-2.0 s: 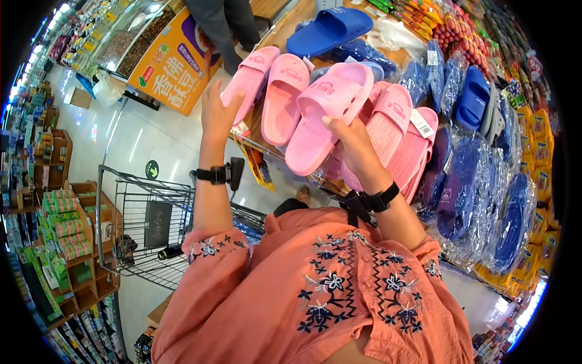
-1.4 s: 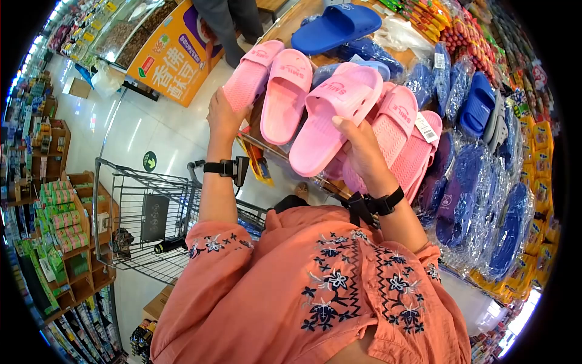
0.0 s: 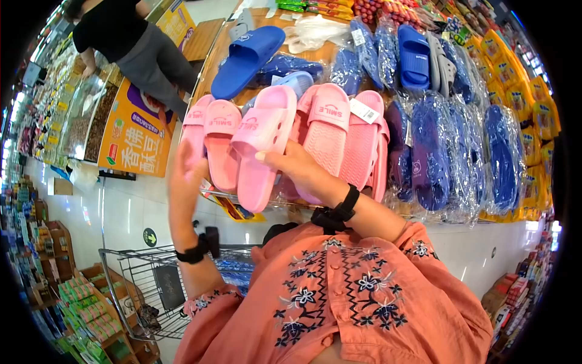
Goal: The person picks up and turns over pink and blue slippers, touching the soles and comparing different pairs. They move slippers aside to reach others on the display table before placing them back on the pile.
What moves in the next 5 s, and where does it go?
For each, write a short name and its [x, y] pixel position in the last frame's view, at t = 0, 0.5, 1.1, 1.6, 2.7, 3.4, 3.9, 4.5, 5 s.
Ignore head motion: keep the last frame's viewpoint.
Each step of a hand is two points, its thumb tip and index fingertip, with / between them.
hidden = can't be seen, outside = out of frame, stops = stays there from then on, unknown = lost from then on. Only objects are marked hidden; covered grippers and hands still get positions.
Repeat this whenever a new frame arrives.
light pink SMILE slipper: [262, 146] [169, 118] [193, 135] stops
blue slipper with bear logo: [247, 62] [247, 62] [247, 62] [247, 62] [274, 1] [431, 131] [393, 145] [388, 149] [389, 150]
pair of gray slippers: [242, 25] [242, 25] [242, 25] [242, 25] [242, 25] [242, 25] [242, 25] [244, 32] [325, 1]
left hand: [205, 162]/[186, 142] [189, 149]/[152, 135] [181, 143]/[164, 132] [231, 59]/[212, 48] [256, 2]/[261, 11] [311, 47]/[303, 34] [254, 39]/[240, 42] [246, 32]/[242, 37] [316, 2]/[314, 5]
right hand: [261, 157]/[252, 144] [267, 168]/[260, 146] [320, 167]/[309, 156] [359, 170]/[348, 164] [384, 158]/[373, 149] [433, 156]/[428, 136] [400, 174]/[394, 157] [395, 174]/[388, 159] [397, 175]/[388, 162]

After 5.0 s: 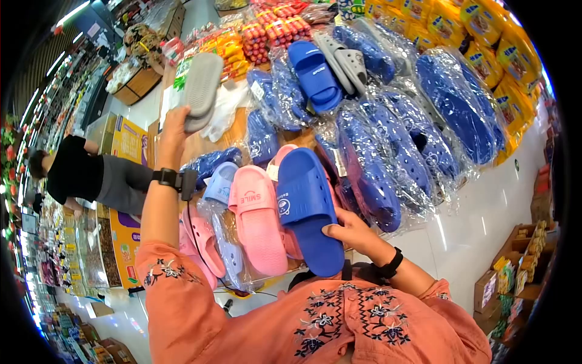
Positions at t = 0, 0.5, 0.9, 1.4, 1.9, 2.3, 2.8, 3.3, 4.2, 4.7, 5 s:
blue slipper with bear logo: [308, 210] [327, 211] [323, 214] [321, 211] [292, 213] [295, 210] [370, 228] [370, 228] [370, 228] [331, 211] [302, 208]
pair of gray slippers: [201, 89] [282, 73] [275, 81] stops
plastic-wrapped pair of dark blue slippers: [211, 164] [211, 164] [211, 164] [215, 161] [176, 126] [141, 130] [384, 171] [460, 139] [457, 130] [450, 129] [450, 129]
left hand: [186, 107]/[190, 106] [301, 93]/[278, 77] [207, 144]/[198, 121] [200, 179]/[196, 159] [173, 146]/[163, 135] [113, 127]/[128, 115] [377, 181]/[307, 106] [462, 123]/[458, 117] [480, 176]/[461, 150] [339, 232]/[316, 227] [317, 248]/[294, 238]
right hand: [325, 230]/[316, 218] [343, 230]/[334, 216] [339, 231]/[329, 218] [333, 226]/[324, 213] [303, 228]/[298, 214] [302, 228]/[319, 205] [457, 237]/[426, 191] [495, 185]/[489, 168] [488, 166]/[492, 146] [514, 178]/[513, 164] [482, 212]/[477, 204]

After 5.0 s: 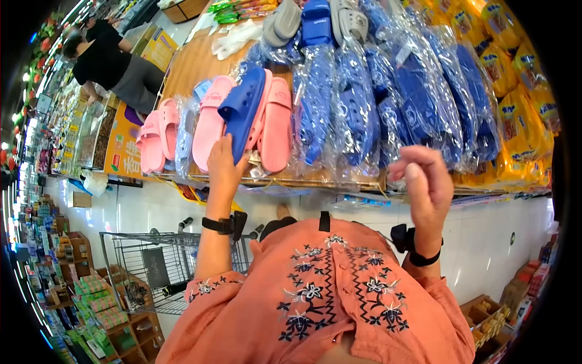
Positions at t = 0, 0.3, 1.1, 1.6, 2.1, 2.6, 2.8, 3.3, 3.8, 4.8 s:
blue slipper with bear logo: [243, 111] [222, 98] [247, 53] [259, 74] [242, 74] [276, 73] [282, 79] [287, 80] [279, 80] [254, 111]
blue slipper with bear logo: [251, 60] [251, 60] [251, 60] [251, 60] [251, 60] [251, 60] [251, 60] [254, 61] [247, 62] [199, 89]
clear plastic slipper bag: [252, 58] [252, 58] [252, 58] [252, 58] [252, 58] [252, 58] [252, 58] [255, 59] [245, 53] [199, 78]
left hand: [246, 156]/[228, 136] [218, 132]/[208, 124] [210, 101]/[212, 73] [237, 129]/[236, 100] [203, 100]/[221, 91] [219, 76]/[241, 68] [233, 34]/[234, 36] [250, 69]/[244, 65] [237, 55]/[234, 56] [174, 71]/[177, 72]
right hand: [410, 167]/[404, 151] [331, 164]/[324, 152] [286, 71]/[278, 71] [300, 72]/[279, 69] [266, 82]/[271, 76] [292, 89]/[308, 71] [303, 98]/[316, 76] [308, 108]/[323, 86] [301, 103]/[315, 80] [270, 119]/[275, 101]

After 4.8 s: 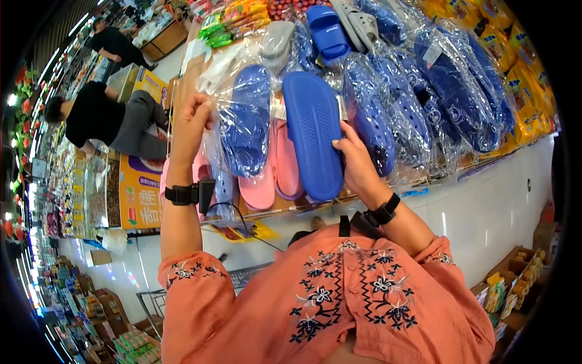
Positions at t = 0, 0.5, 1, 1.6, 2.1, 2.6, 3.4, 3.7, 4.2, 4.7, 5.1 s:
blue slipper with bear logo: [314, 135] [323, 141] [323, 137] [304, 122] [308, 128] [310, 134] [307, 139] [317, 152] stops
blue slipper with bear logo: [246, 120] [251, 144] [252, 141] [229, 148] [212, 159] [224, 158] [232, 157] [242, 166] [252, 179] [255, 182] [252, 192]
clear plastic slipper bag: [242, 107] [249, 131] [248, 127] [230, 134] [213, 145] [228, 145] [242, 144] [255, 150] [278, 153] [280, 168] [266, 187]
left hand: [208, 103]/[211, 105] [235, 154]/[212, 142] [233, 165]/[228, 165] [190, 162]/[196, 151] [177, 183]/[181, 171] [181, 178]/[188, 164] [183, 175]/[189, 163] [185, 176]/[192, 163] [185, 187]/[193, 176] [193, 190]/[202, 176] [192, 191]/[201, 177]
right hand: [336, 141]/[331, 120] [333, 144]/[333, 141] [339, 139]/[328, 138] [316, 133]/[304, 136] [312, 142]/[304, 145] [329, 161]/[321, 166] [330, 175]/[325, 196] [336, 173]/[330, 183] [377, 93]/[365, 80] [374, 90]/[368, 74] [354, 116]/[340, 112]

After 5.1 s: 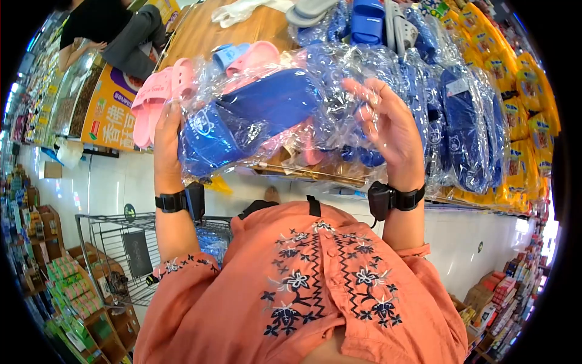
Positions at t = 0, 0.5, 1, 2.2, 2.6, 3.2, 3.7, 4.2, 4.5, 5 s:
blue slipper with bear logo: [248, 120] [252, 127] [259, 133] [295, 76] [363, 89] [367, 68] [250, 103] [245, 103] [253, 98] [249, 100]
clear plastic slipper bag: [277, 114] [270, 125] [273, 132] [265, 80] [215, 72] [203, 70] [229, 43] stops
left hand: [174, 103]/[189, 92] [184, 105]/[197, 97] [185, 106]/[207, 102] [162, 65]/[168, 73] [122, 79]/[123, 81] [183, 90]/[188, 76] [197, 100]/[242, 82] [196, 102]/[233, 83] [210, 110]/[235, 88] [211, 110]/[240, 93]
right hand: [380, 93]/[368, 83] [335, 116]/[327, 109] [323, 119]/[317, 115] [375, 105]/[369, 108] [435, 112]/[424, 111] [423, 138]/[441, 113] [312, 171]/[295, 151] [312, 173]/[296, 151] [315, 147]/[314, 131] [321, 119]/[314, 109]

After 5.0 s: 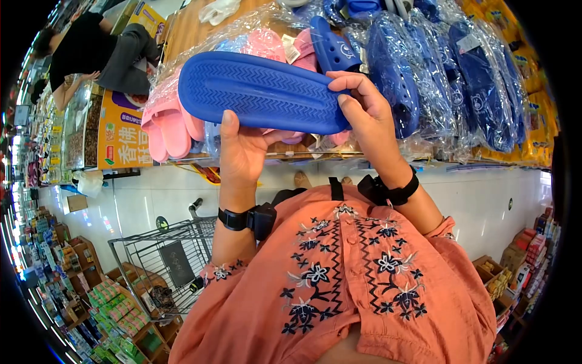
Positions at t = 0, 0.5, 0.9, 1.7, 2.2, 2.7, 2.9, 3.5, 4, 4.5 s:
blue slipper with bear logo: [333, 53] [333, 53] [334, 57] [339, 67] [331, 65] [345, 57] [351, 58] [322, 53] [315, 46] [314, 47]
blue slipper with bear logo: [264, 93] [247, 89] [230, 89] [230, 99] [233, 103] [236, 98] [240, 98] [245, 86] [238, 88] [236, 91]
left hand: [224, 112]/[251, 87] [206, 106]/[225, 85] [190, 104]/[208, 85] [180, 111]/[201, 91] [182, 113]/[197, 93] [186, 104]/[205, 87] [193, 99]/[206, 86] [197, 81]/[215, 70] [190, 82]/[209, 73] [191, 84]/[210, 74]
right hand: [344, 99]/[334, 89] [340, 93]/[345, 80] [330, 95]/[352, 74] [372, 78]/[360, 75] [367, 79]/[353, 73] [373, 78]/[364, 75] [366, 77]/[361, 73] [326, 75]/[325, 56] [317, 69]/[319, 50] [320, 65]/[321, 55]

